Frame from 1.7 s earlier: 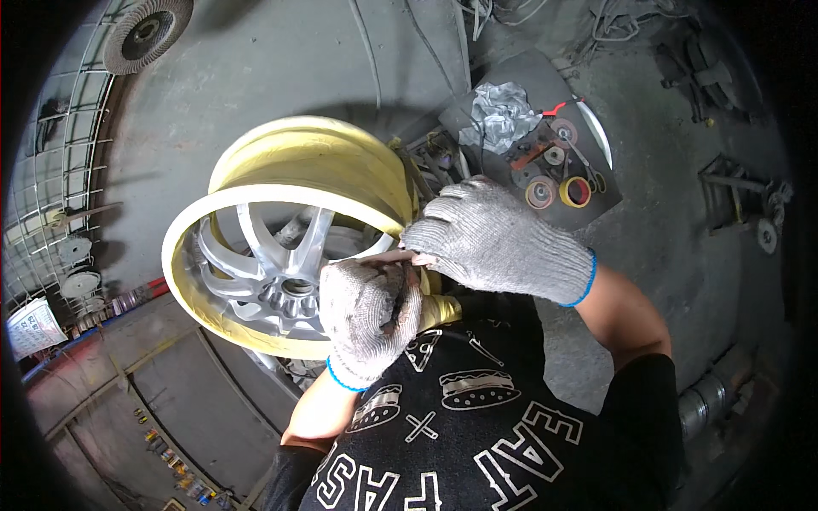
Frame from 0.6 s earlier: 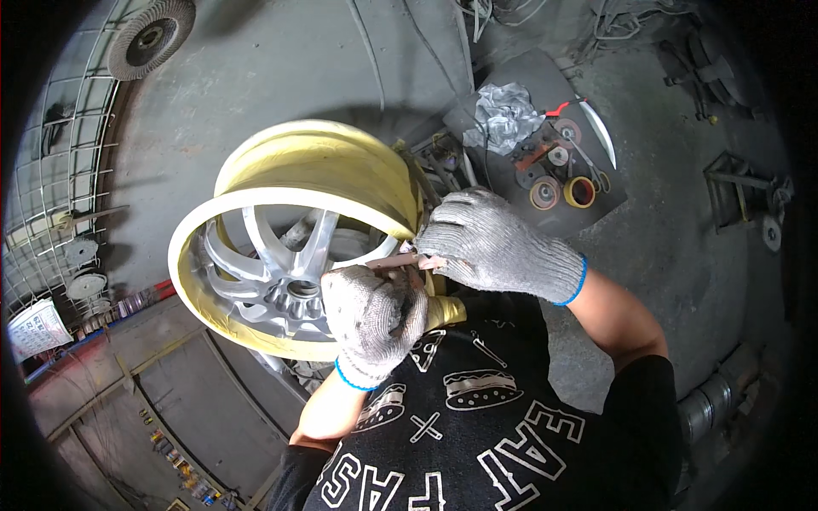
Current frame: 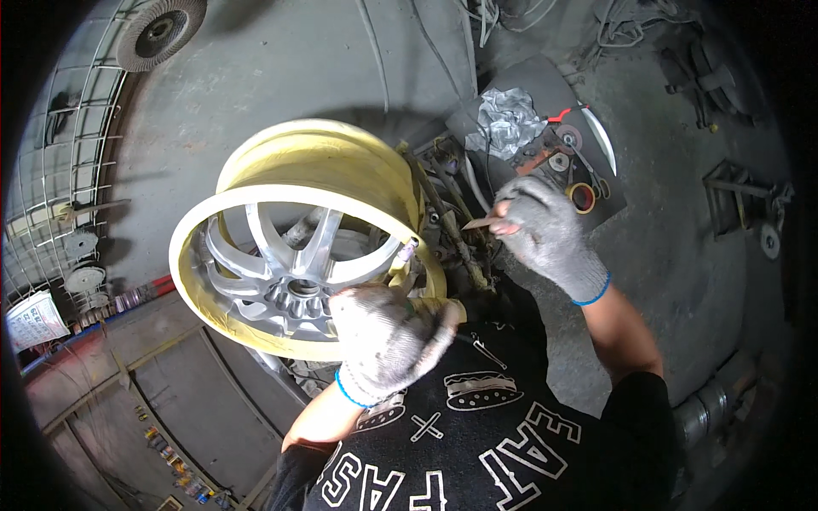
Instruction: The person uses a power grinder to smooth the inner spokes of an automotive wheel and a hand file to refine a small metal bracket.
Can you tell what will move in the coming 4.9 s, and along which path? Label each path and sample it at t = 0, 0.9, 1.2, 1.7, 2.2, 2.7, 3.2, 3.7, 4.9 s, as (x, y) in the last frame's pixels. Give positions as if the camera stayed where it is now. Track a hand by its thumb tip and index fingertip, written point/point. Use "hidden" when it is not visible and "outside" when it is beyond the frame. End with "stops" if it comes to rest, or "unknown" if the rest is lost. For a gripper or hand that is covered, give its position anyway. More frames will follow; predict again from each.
power grinder with green band and yellow-taped body: (424, 312) (410, 319) (408, 322) (410, 320) (410, 321) (413, 330) (414, 330) (408, 334) (433, 400)
flat rusty metal wrench: (483, 224) (449, 216) (432, 215) (445, 211) (439, 210) (394, 112) outside outside outside
left hand: (449, 315)/(427, 314) (392, 279)/(382, 273) (404, 280)/(391, 270) (405, 284)/(394, 276) (406, 280)/(387, 276) (416, 272)/(391, 280) (416, 281)/(395, 279) (403, 309)/(379, 271) (453, 445)/(397, 408)
right hand: (490, 226)/(501, 216) (461, 243)/(467, 221) (450, 247)/(438, 207) (460, 241)/(452, 200) (456, 246)/(447, 215) (421, 164)/(414, 145) outside outside (413, 329)/(392, 345)

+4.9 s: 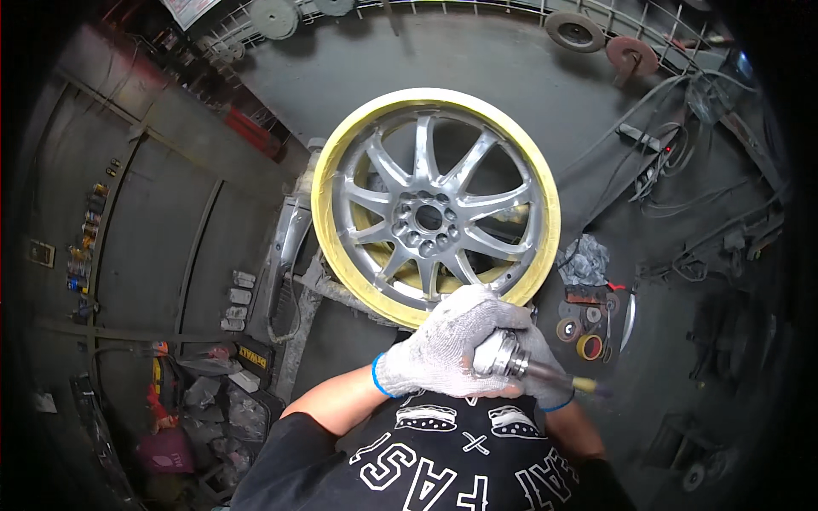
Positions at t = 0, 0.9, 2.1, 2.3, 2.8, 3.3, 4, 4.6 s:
power grinder with green band and yellow-taped body: (501, 355) (340, 310) (349, 299) (349, 296) (355, 288) (381, 301) (390, 304) (373, 287)
left hand: (515, 391)/(528, 317) (309, 321)/(342, 280) (304, 288)/(322, 273) (301, 286)/(319, 273) (318, 272)/(339, 258) (351, 282)/(364, 277) (364, 295)/(380, 271) (348, 268)/(367, 256)
right hand: (505, 304)/(477, 305) (329, 352)/(368, 316) (387, 335)/(405, 310) (386, 329)/(406, 305) (386, 337)/(407, 291) (414, 348)/(428, 299) (416, 351)/(429, 297) (400, 334)/(415, 284)

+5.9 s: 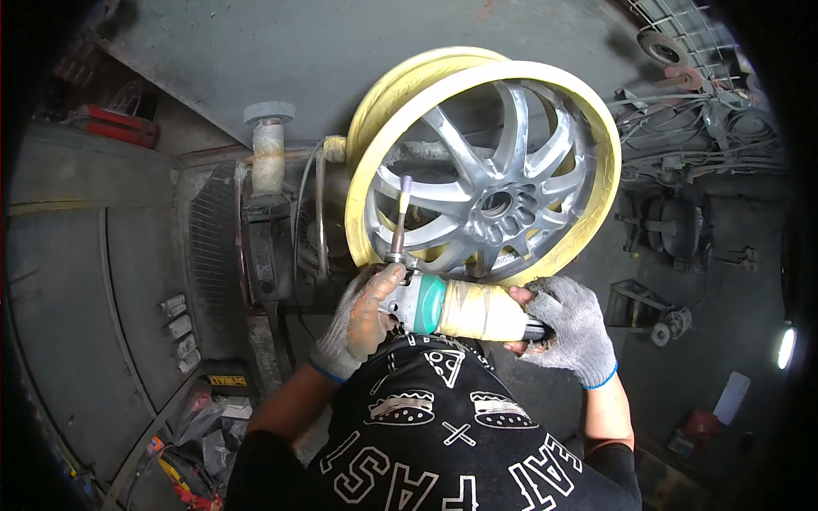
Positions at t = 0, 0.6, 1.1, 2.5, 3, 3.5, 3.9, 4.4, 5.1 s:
power grinder with green band and yellow-taped body: (452, 308) (456, 306) (508, 295) (530, 281) (536, 278) (534, 281) (532, 283) (529, 288) (525, 292)
left hand: (388, 273)/(408, 266) (384, 266)/(408, 258) (474, 304)/(466, 268) (461, 269)/(474, 257) (472, 267)/(486, 253) (471, 266)/(483, 254) (465, 270)/(479, 257) (461, 276)/(475, 263) (453, 280)/(464, 269)
right hand: (510, 346)/(515, 292) (515, 347)/(520, 291) (561, 319)/(560, 271) (595, 293)/(599, 252) (600, 271)/(612, 242) (598, 272)/(610, 245) (596, 275)/(610, 249) (595, 283)/(609, 258) (590, 286)/(602, 261)

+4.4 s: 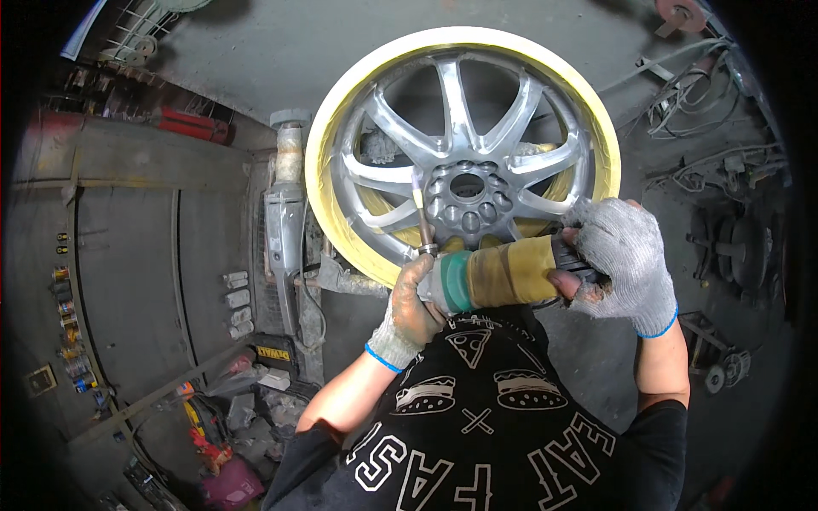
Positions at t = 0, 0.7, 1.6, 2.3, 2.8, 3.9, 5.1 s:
power grinder with green band and yellow-taped body: (482, 277) (480, 282) (478, 286) (468, 287) (464, 286) (453, 288) (463, 290)
left hand: (421, 259)/(449, 251) (416, 264)/(439, 257) (412, 264)/(431, 258) (405, 263)/(427, 255) (401, 264)/(422, 255) (421, 300)/(407, 263) (426, 289)/(416, 258)
right hand: (560, 279)/(575, 244) (556, 283)/(571, 250) (549, 290)/(568, 256) (543, 293)/(561, 258) (539, 293)/(556, 260) (517, 293)/(546, 280) (529, 300)/(550, 284)

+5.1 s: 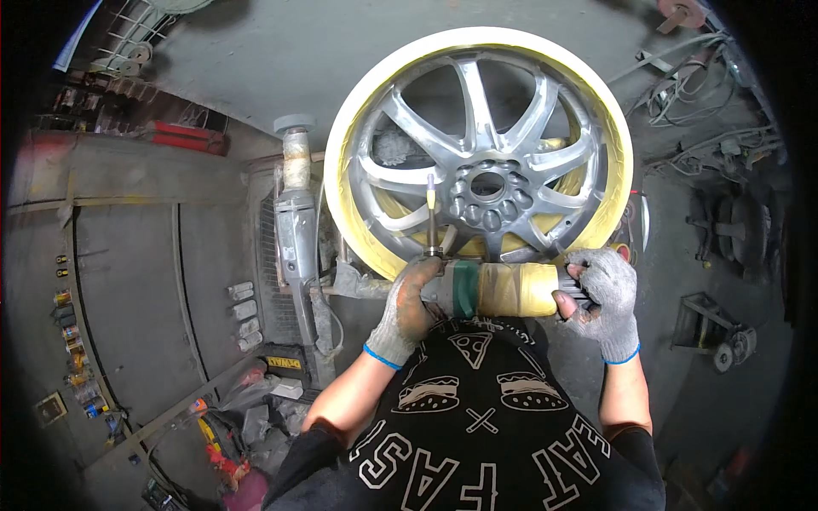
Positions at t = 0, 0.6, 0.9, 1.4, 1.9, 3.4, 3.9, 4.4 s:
power grinder with green band and yellow-taped body: (491, 289) (485, 288) (470, 285) (462, 285) (467, 285) (456, 282) (443, 278) (453, 280)
left hand: (451, 290)/(439, 260) (425, 262)/(435, 257) (409, 261)/(420, 257) (401, 260)/(417, 255) (400, 255)/(412, 252) (388, 249)/(409, 242) (376, 245)/(396, 237) (389, 249)/(414, 245)
right hand: (557, 294)/(576, 277) (552, 295)/(570, 271) (539, 292)/(558, 265) (533, 290)/(549, 266) (538, 289)/(555, 266) (531, 284)/(549, 263) (518, 280)/(535, 258) (530, 282)/(548, 260)

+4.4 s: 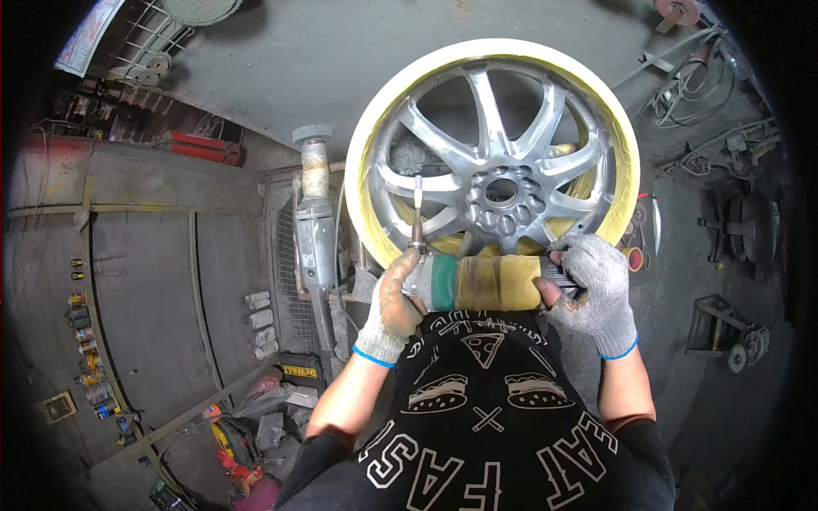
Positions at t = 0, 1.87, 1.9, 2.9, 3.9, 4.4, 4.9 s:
power grinder with green band and yellow-taped body: (469, 282) (500, 286) (500, 286) (473, 282) (446, 304) (461, 301) (477, 284)
left hand: (408, 254)/(431, 250) (433, 264)/(447, 260) (434, 265)/(449, 260) (408, 257)/(426, 250) (414, 286)/(422, 271) (449, 321)/(480, 288) (459, 320)/(499, 271)
right hand: (544, 283)/(561, 261) (566, 284)/(581, 265) (568, 284)/(583, 265) (543, 279)/(560, 256) (453, 342)/(456, 272) (453, 356)/(477, 281) (462, 327)/(488, 264)

